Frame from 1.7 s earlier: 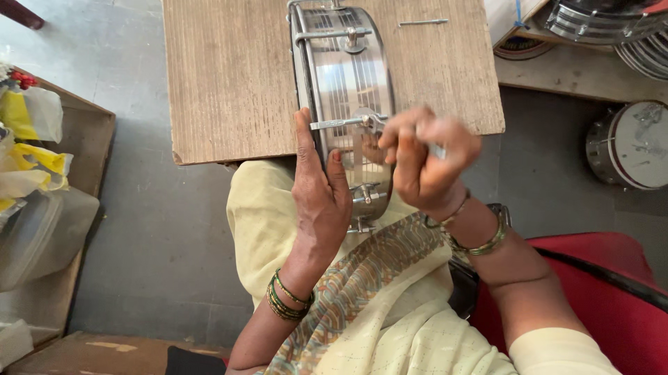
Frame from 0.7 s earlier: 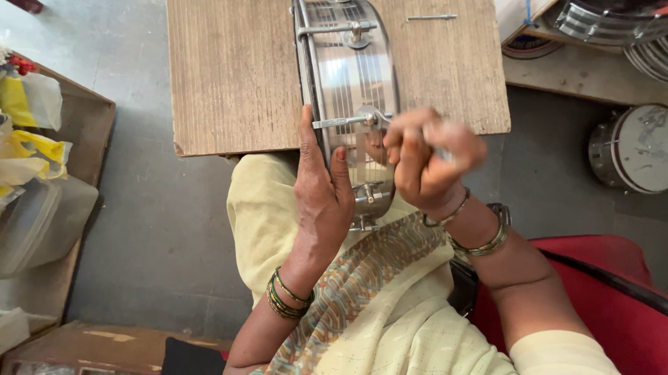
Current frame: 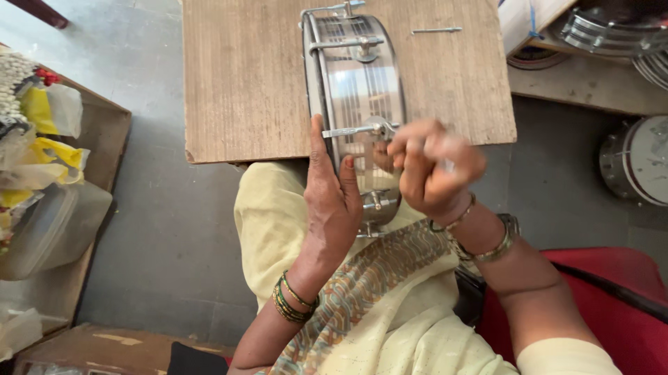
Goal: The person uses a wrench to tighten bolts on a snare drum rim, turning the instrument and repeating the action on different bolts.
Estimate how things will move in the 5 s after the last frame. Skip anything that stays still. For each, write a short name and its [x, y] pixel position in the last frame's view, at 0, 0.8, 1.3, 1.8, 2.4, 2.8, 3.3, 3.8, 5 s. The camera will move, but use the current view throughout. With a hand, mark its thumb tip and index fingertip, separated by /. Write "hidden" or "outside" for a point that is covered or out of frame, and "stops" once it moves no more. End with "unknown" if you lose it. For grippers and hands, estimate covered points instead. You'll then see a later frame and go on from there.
steel drum with white head: [356, 123] [341, 133] [350, 133] [353, 125] [357, 131] [357, 125] [363, 133] [360, 127] [344, 125]
silver open-ended wrench: [417, 147] [434, 80] [393, 74] [417, 143] [404, 77] [420, 149] [406, 85] [417, 119] [390, 118]
left hand: [347, 159]/[311, 122] [337, 160]/[297, 123] [347, 164]/[311, 125] [343, 156]/[306, 118] [353, 163]/[319, 122] [350, 158]/[315, 120] [352, 166]/[318, 127] [351, 161]/[318, 121] [338, 149]/[298, 109]
right hand: [412, 142]/[433, 134] [433, 56]/[438, 47] [403, 32]/[412, 10] [413, 150]/[432, 140] [405, 41]/[400, 14] [417, 141]/[437, 126] [409, 53]/[408, 22] [413, 114]/[426, 95] [389, 106]/[403, 93]

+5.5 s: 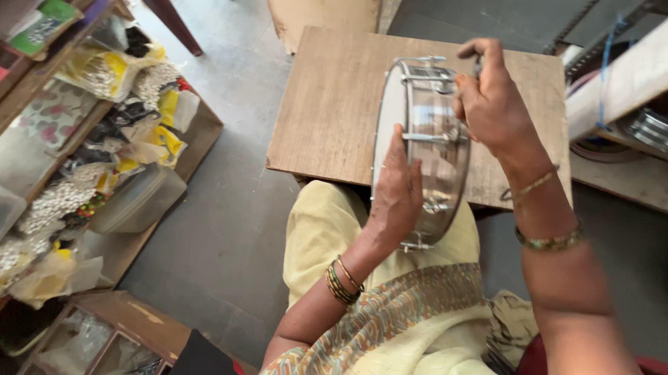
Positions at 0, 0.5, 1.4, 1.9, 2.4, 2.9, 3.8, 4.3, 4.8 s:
steel drum with white head: [422, 152] [418, 144] [427, 150] [442, 146] [437, 147] [441, 142] [429, 175] [389, 167] [372, 177]
silver open-ended wrench: [468, 99] [458, 149] [481, 141] [491, 111] [495, 145] [497, 118] [493, 170] [468, 188] [473, 181]
left hand: [416, 161]/[395, 123] [403, 161]/[381, 126] [414, 171]/[394, 133] [428, 170]/[415, 130] [424, 171]/[409, 131] [424, 169]/[409, 128] [415, 142]/[396, 105] [347, 130]/[334, 103] [335, 147]/[324, 126]
right hand: [463, 71]/[468, 50] [451, 146]/[460, 133] [490, 134]/[505, 114] [491, 88]/[503, 62] [499, 139]/[514, 123] [498, 107]/[515, 85] [489, 154]/[509, 131] [469, 168]/[471, 161] [414, 203]/[416, 214]

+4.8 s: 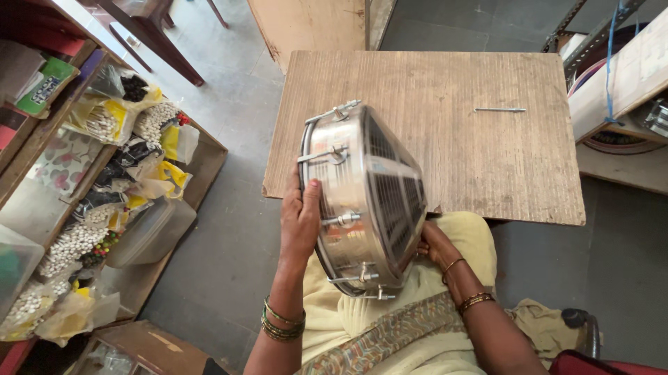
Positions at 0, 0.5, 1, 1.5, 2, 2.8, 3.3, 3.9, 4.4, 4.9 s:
steel drum with white head: [363, 200] [368, 183] [410, 170] [419, 182] [415, 184] [419, 179] [415, 178] [416, 180] [417, 180] [423, 182]
silver open-ended wrench: [468, 198] [473, 190] [479, 183] [507, 212] [458, 223] [461, 213] [476, 177] [459, 165] [461, 220] [465, 169]
left hand: [313, 181]/[303, 159] [330, 194]/[315, 168] [383, 193]/[365, 159] [392, 208]/[376, 170] [397, 215]/[384, 180] [397, 216]/[381, 181] [390, 208]/[379, 180] [397, 213]/[387, 186] [396, 214]/[387, 187] [400, 215]/[393, 188]
right hand: [414, 219]/[416, 231] [419, 189]/[410, 194] [483, 169]/[484, 159] [516, 218]/[545, 190] [460, 212]/[470, 200] [457, 208]/[468, 201] [474, 165]/[486, 148] [459, 142]/[460, 122] [458, 220]/[478, 204] [472, 143]/[471, 123]

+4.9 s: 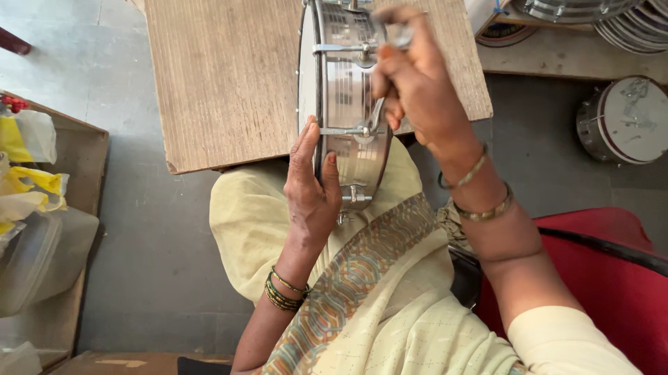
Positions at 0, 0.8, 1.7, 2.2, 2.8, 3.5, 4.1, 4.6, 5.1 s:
silver open-ended wrench: [387, 83] [379, 88] [380, 85] [400, 146] [436, 91] [379, 81] [412, 117] [429, 93] [418, 148]
right hand: [388, 48]/[382, 23] [374, 58]/[366, 35] [372, 71]/[369, 31] [397, 149]/[406, 140] [425, 80]/[438, 49] [374, 56]/[371, 17] [408, 110]/[428, 83] [417, 83]/[441, 47] [414, 162]/[449, 155]

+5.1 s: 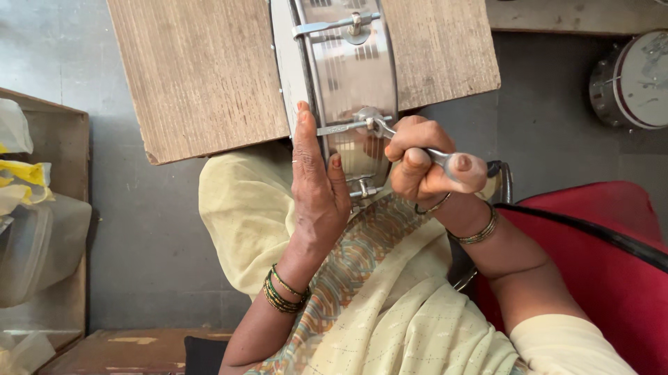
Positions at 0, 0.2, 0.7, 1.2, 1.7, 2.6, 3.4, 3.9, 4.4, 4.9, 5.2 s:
steel drum with white head: [339, 96] [340, 94] [339, 90] [339, 93] [339, 95] [337, 85] [339, 95] [337, 96] [337, 88] [336, 84] [337, 82]
silver open-ended wrench: [416, 148] [413, 130] [440, 64] [405, 84] [437, 80] [437, 137] [388, 70] [413, 146] [418, 103] [459, 96] [421, 133]
right hand: [412, 161]/[453, 159] [405, 120]/[438, 105] [426, 57]/[449, 6] [401, 66]/[419, 27] [433, 68]/[464, 21] [433, 154]/[474, 145] [375, 41]/outside [406, 153]/[436, 146] [407, 96]/[438, 57] [450, 90]/[491, 47] [407, 149]/[433, 151]

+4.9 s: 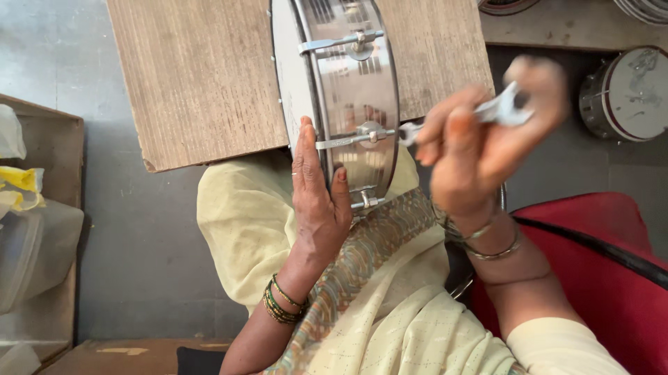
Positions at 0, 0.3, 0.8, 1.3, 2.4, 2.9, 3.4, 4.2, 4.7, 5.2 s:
steel drum with white head: [339, 102] [340, 100] [341, 105] [341, 106] [347, 109] [349, 101] [359, 124] [350, 143] [353, 131] [350, 119]
silver open-ended wrench: [461, 119] [423, 153] [401, 88] [404, 153] [415, 152] [416, 86] [416, 88] [462, 182] [427, 133] [440, 136]
left hand: [336, 168]/[306, 130] [337, 169]/[307, 129] [337, 169]/[309, 129] [341, 167]/[308, 128] [351, 149]/[307, 103] [342, 144]/[325, 92] [350, 101]/[283, 53] [333, 158]/[295, 119] [349, 164]/[314, 123] [355, 162]/[315, 116]
right hand: [453, 112]/[493, 73] [410, 167]/[436, 171] [399, 71]/[407, 25] [402, 162]/[424, 165] [408, 157]/[432, 154] [411, 68]/[426, 33] [403, 66]/[420, 25] [465, 176]/[498, 141] [432, 128]/[461, 106] [434, 142]/[466, 136]

